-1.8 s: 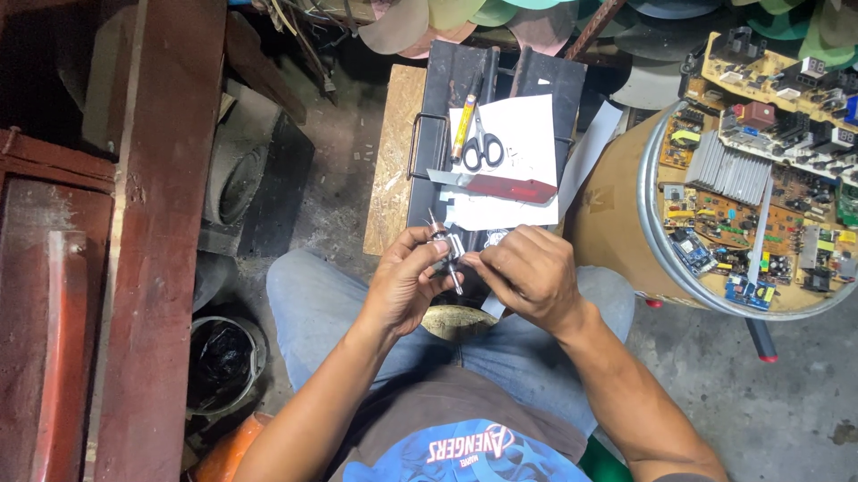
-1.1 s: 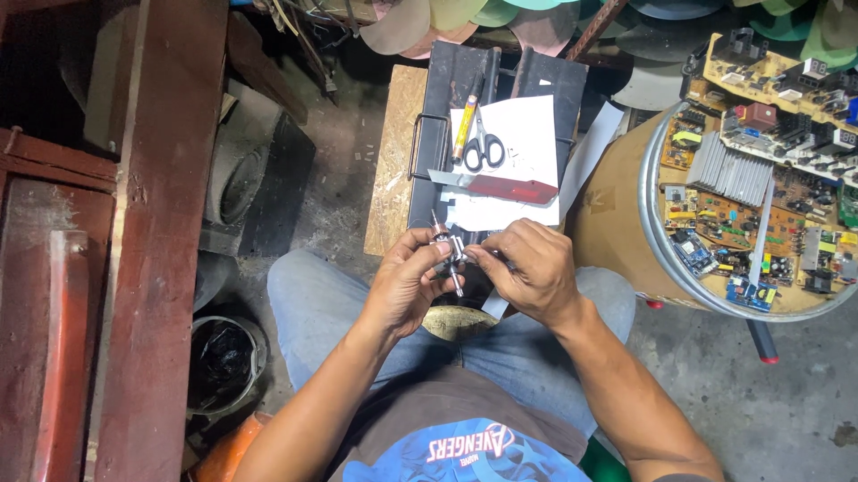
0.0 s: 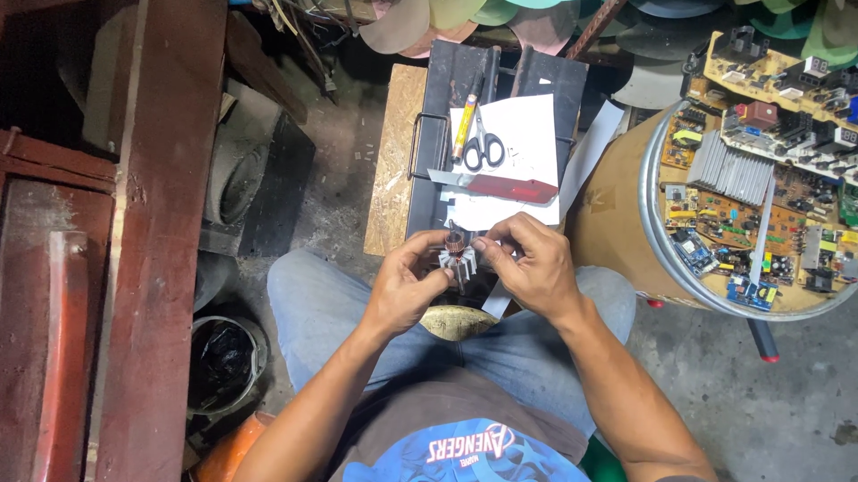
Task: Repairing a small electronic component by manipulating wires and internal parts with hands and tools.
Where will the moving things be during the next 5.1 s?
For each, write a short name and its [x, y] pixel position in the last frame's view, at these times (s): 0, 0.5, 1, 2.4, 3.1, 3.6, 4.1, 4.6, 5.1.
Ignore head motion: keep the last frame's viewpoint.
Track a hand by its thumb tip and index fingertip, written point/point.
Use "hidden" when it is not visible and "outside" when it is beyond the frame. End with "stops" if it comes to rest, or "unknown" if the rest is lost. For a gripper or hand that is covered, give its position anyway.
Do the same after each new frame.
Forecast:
small motor armature with copper wire: [459, 261] [459, 261] [458, 264] [439, 246] [441, 239] [448, 252] [449, 254] [453, 260] [459, 259]
left hand: [453, 274]/[460, 239] [452, 279]/[465, 243] [444, 278]/[459, 245] [424, 260]/[441, 221] [427, 247]/[438, 218] [444, 244]/[440, 244] [448, 246]/[442, 246] [457, 259]/[449, 247] [452, 276]/[458, 237]
right hand: [479, 238]/[489, 242] [484, 237]/[494, 244] [482, 238]/[492, 246] [479, 261]/[470, 254] [478, 269]/[469, 263] [472, 245]/[472, 243] [472, 241]/[476, 238] [468, 238]/[475, 238] [477, 235]/[483, 237]

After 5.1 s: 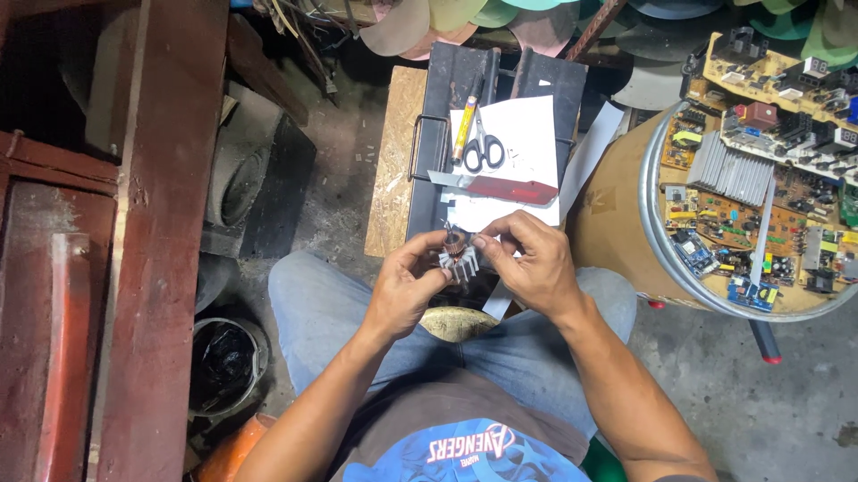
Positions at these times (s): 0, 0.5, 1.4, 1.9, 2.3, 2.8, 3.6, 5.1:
small motor armature with copper wire: [459, 260] [459, 264] [445, 257] [438, 250] [438, 243] [442, 250] [447, 252] [457, 269]
left hand: [452, 276]/[458, 238] [449, 281]/[463, 245] [431, 270]/[446, 232] [422, 264]/[440, 225] [423, 258]/[441, 221] [436, 246]/[437, 236] [446, 245]/[440, 242] [463, 283]/[468, 244]
right hand: [477, 236]/[483, 238] [482, 236]/[487, 239] [482, 259]/[484, 259] [485, 263]/[474, 258] [481, 269]/[473, 265] [470, 263]/[462, 255] [470, 249]/[469, 245] [476, 251]/[481, 248]

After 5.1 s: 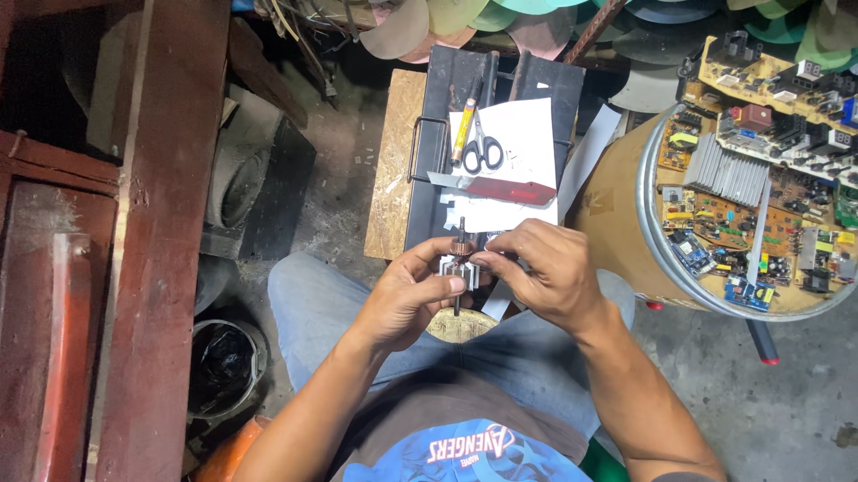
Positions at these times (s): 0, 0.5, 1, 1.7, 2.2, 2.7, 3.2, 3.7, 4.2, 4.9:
small motor armature with copper wire: [459, 270] [449, 266] [451, 267] [453, 265] [455, 265] [459, 268] [467, 274] [444, 245] [447, 248] [457, 268]
left hand: [465, 284]/[470, 245] [436, 270]/[455, 243] [436, 256]/[463, 243] [439, 252]/[469, 249] [441, 253]/[471, 252] [446, 255]/[472, 254] [458, 264]/[476, 256] [446, 258]/[438, 228] [445, 261]/[443, 223] [446, 264]/[461, 235]
right hand: [478, 252]/[483, 250] [483, 249]/[506, 253] [479, 246]/[503, 255] [482, 240]/[504, 248] [481, 236]/[503, 243] [483, 233]/[506, 241] [478, 230]/[500, 238] [460, 281]/[475, 290] [479, 280]/[463, 254] [491, 263]/[464, 253]

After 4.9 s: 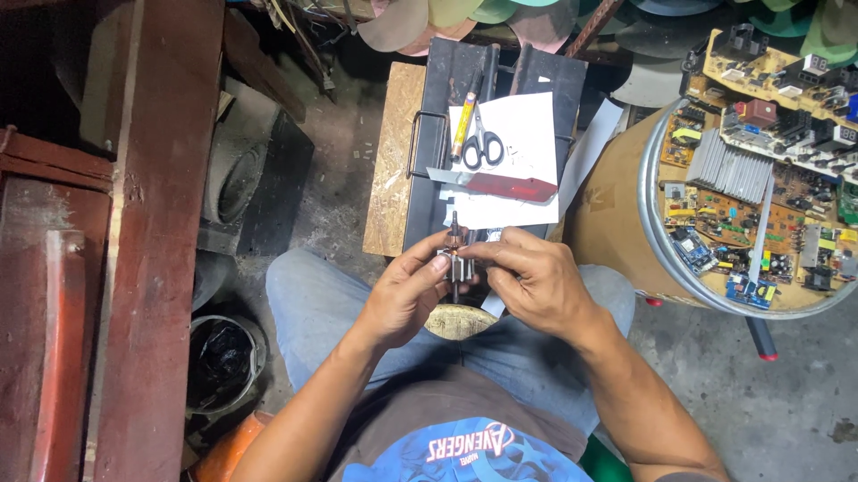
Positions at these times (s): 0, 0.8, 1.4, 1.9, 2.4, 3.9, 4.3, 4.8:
small motor armature with copper wire: [456, 265] [452, 252] [452, 260] [452, 256] [454, 259] [440, 264] [438, 270] [431, 271]
left hand: [445, 261]/[460, 232] [436, 252]/[459, 225] [431, 256]/[464, 226] [430, 248]/[462, 230] [450, 257]/[459, 233] [462, 272]/[459, 247] [457, 276]/[455, 263] [451, 272]/[452, 269]

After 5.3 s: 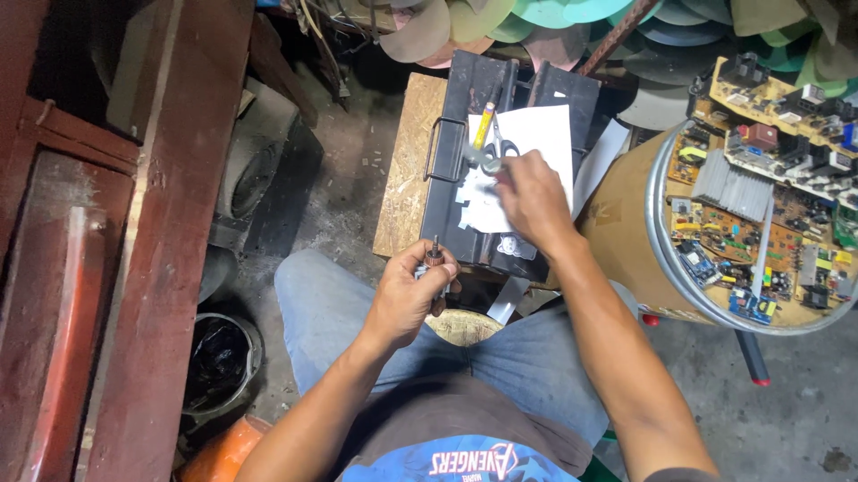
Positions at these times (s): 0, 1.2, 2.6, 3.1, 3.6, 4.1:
small motor armature with copper wire: [433, 272] [445, 271] [444, 273] [447, 275] [451, 277] [454, 277]
red utility knife: [503, 171] [519, 300] [519, 312] [501, 316] stops
right hand: [499, 189]/[500, 165] [489, 278]/[480, 263] [513, 273]/[478, 259] [489, 281]/[469, 262] stops

